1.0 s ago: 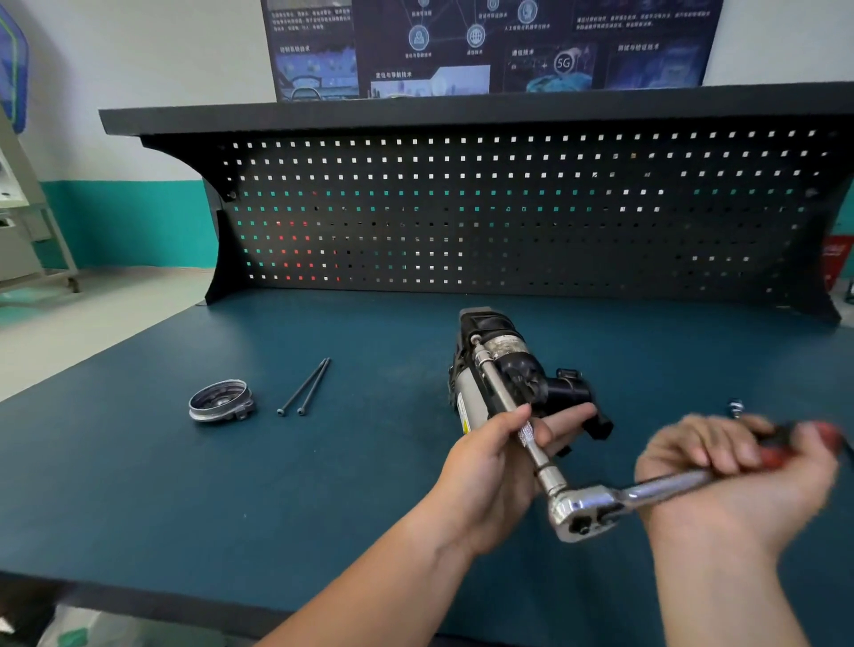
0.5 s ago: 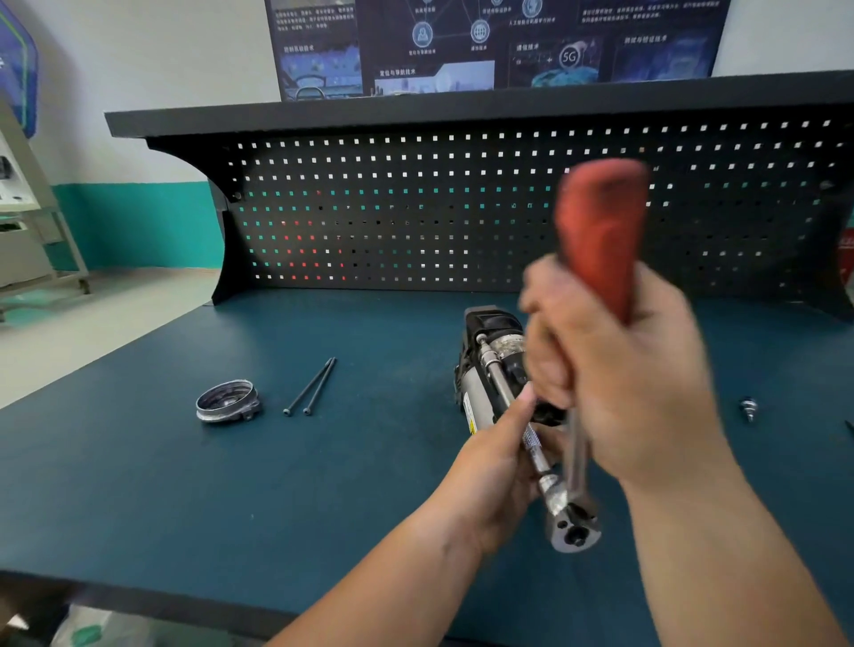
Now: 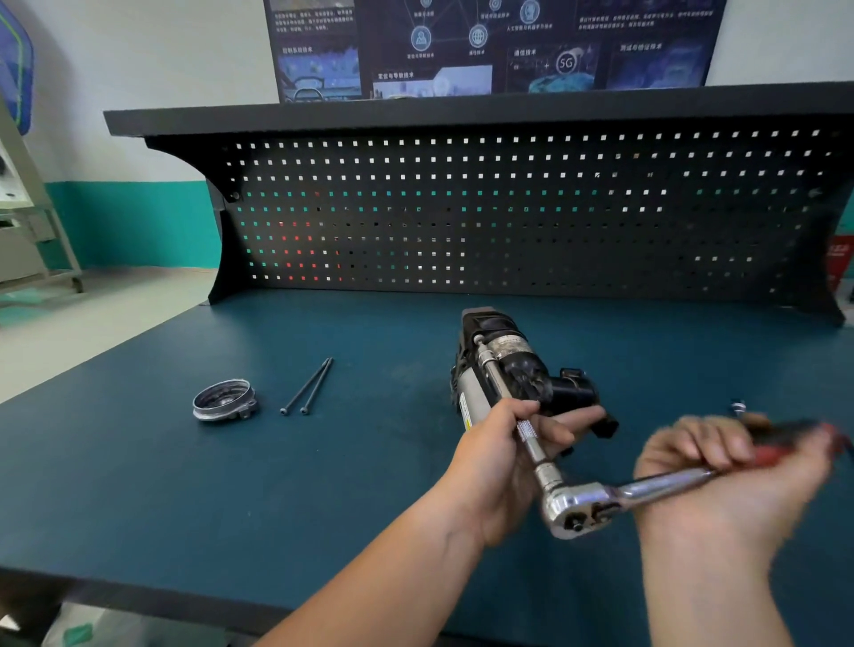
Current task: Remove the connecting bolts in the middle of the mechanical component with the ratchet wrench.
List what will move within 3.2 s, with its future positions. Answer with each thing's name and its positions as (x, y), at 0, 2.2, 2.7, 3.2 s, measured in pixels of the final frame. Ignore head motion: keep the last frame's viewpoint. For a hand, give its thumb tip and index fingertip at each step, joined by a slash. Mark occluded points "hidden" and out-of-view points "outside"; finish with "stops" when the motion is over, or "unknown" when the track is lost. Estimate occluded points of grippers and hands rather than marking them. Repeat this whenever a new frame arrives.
red-handled ratchet wrench: hidden hidden (467, 356) (680, 437)

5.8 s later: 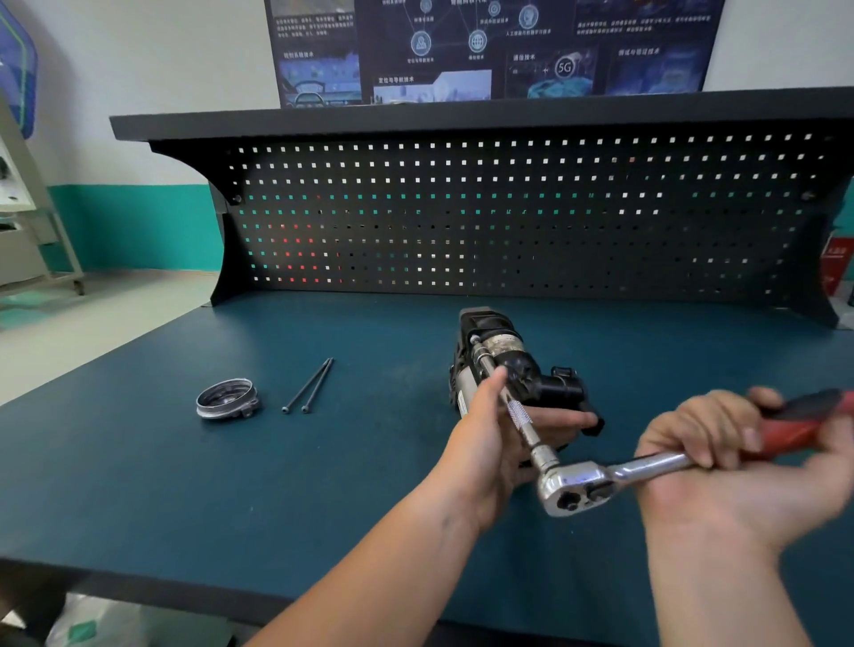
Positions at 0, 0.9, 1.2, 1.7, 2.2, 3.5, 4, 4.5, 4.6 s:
short steel bolt: hidden (475, 340) hidden hidden hidden hidden (366, 424) (352, 414) (349, 411)

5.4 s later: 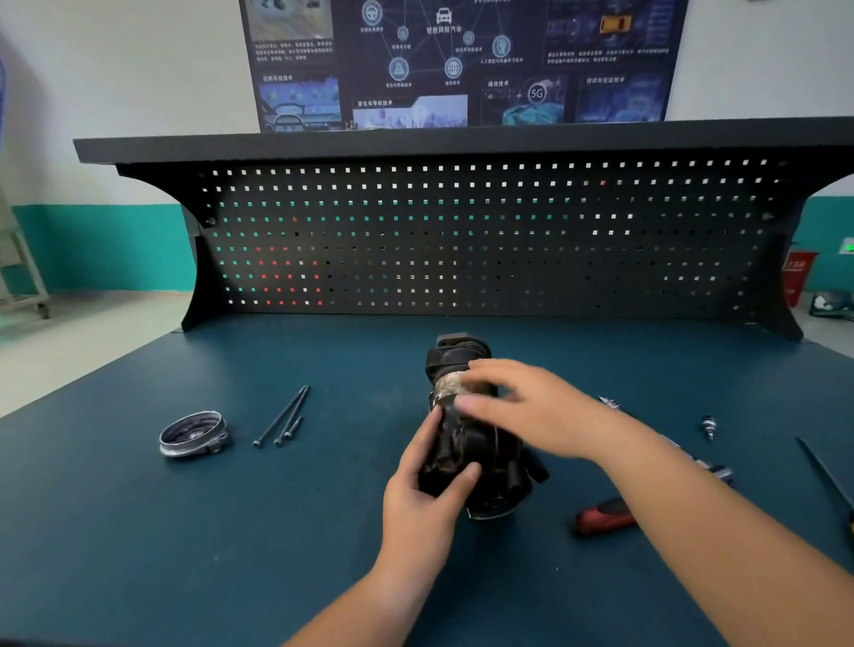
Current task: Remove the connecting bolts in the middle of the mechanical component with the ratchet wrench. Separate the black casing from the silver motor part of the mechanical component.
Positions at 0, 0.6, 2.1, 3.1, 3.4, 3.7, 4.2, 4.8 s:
black casing: (463, 420) (382, 420) (358, 540) (336, 499) (336, 499) (333, 501) (291, 506) (273, 498)
silver motor with gearbox: (491, 460) (477, 433) (470, 426) (470, 426) (472, 427) (467, 430) (443, 429) (429, 400)
wire coil spring: hidden hidden (289, 432) (248, 458) stops
left hand: (477, 469)/(446, 408) (348, 467)/(362, 425) (299, 433)/(286, 432) (339, 564)/(350, 499) (335, 567)/(334, 481) (337, 566)/(334, 483) (314, 566)/(293, 493) (310, 554)/(285, 497)
right hand: (451, 401)/(444, 376) (472, 381)/(483, 351) (354, 530)/(323, 483) (473, 339)/(481, 308) (456, 350)/(450, 331) (449, 349)/(442, 341) (430, 334)/(458, 343) (451, 347)/(461, 348)

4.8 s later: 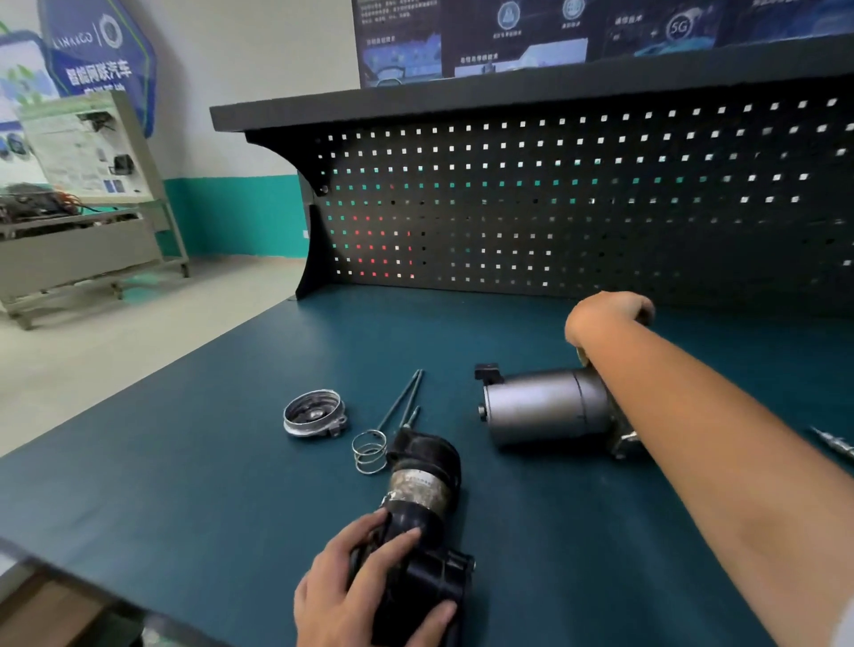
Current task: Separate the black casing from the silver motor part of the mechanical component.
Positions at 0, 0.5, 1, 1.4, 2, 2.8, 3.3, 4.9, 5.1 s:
chrome bit socket: (830, 440) (830, 440) (830, 440) (830, 440) (830, 440) (830, 446) outside hidden hidden
black casing: (416, 527) (423, 519) (441, 516) (577, 568) (591, 560) (614, 559) (625, 532) stops
silver motor with gearbox: (567, 406) (577, 403) (596, 413) stops
left hand: (464, 610)/(430, 527) (448, 563)/(448, 528) (422, 569)/(444, 546) (554, 549)/(583, 553) (607, 603)/(586, 505) (586, 576)/(579, 518) (599, 567)/(518, 434) unknown
right hand: (602, 344)/(613, 347) (617, 375)/(627, 377) (546, 587)/(496, 491) (651, 633)/(604, 510) (662, 630)/(633, 526) outside outside unknown

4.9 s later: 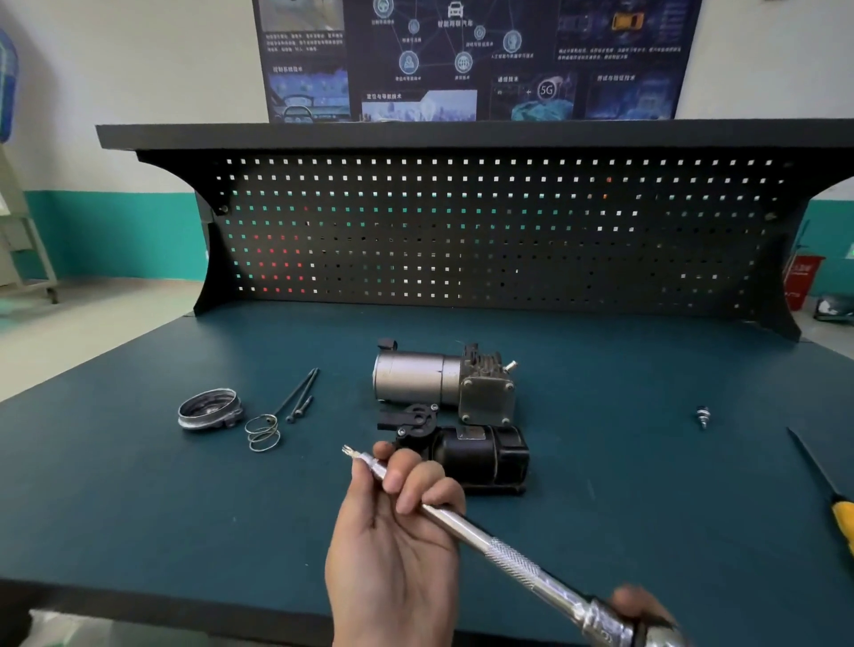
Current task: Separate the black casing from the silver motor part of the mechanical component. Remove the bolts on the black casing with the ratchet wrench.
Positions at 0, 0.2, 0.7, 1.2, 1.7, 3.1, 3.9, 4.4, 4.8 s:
red-handled ratchet wrench: hidden hidden hidden hidden (718, 447) (579, 599) (740, 525) (765, 455) (729, 463)
steel extension bar: hidden hidden hidden hidden (618, 390) (629, 410) stops
chrome bit socket: hidden hidden hidden hidden (317, 490) (488, 535) (625, 472) (607, 455) (592, 442)
chrome bit socket: (703, 416) (703, 416) (703, 416) (703, 416) (703, 416) (703, 416) (705, 417) (706, 418) (671, 425)

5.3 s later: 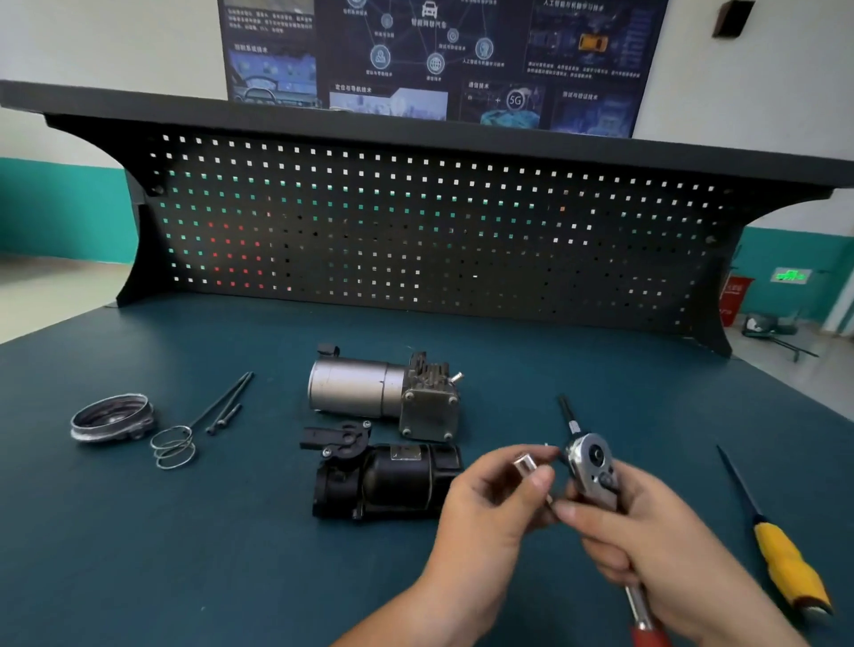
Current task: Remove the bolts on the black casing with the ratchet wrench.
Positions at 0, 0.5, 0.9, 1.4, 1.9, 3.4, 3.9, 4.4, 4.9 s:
red-handled ratchet wrench: (638, 600) outside outside hidden hidden (400, 551) (391, 547) (388, 563) (388, 563)
chrome bit socket: (530, 470) (438, 616) (429, 633) hidden hidden (331, 442) hidden hidden hidden
black casing: (384, 478) (384, 478) (384, 478) (384, 478) (384, 478) (340, 487) (329, 492) (377, 480) (385, 480)
left hand: (570, 473)/(568, 460) (464, 619)/(473, 509) outside/(465, 623) unknown
right hand: (549, 524)/(568, 510) (516, 521)/(455, 585) outside unknown

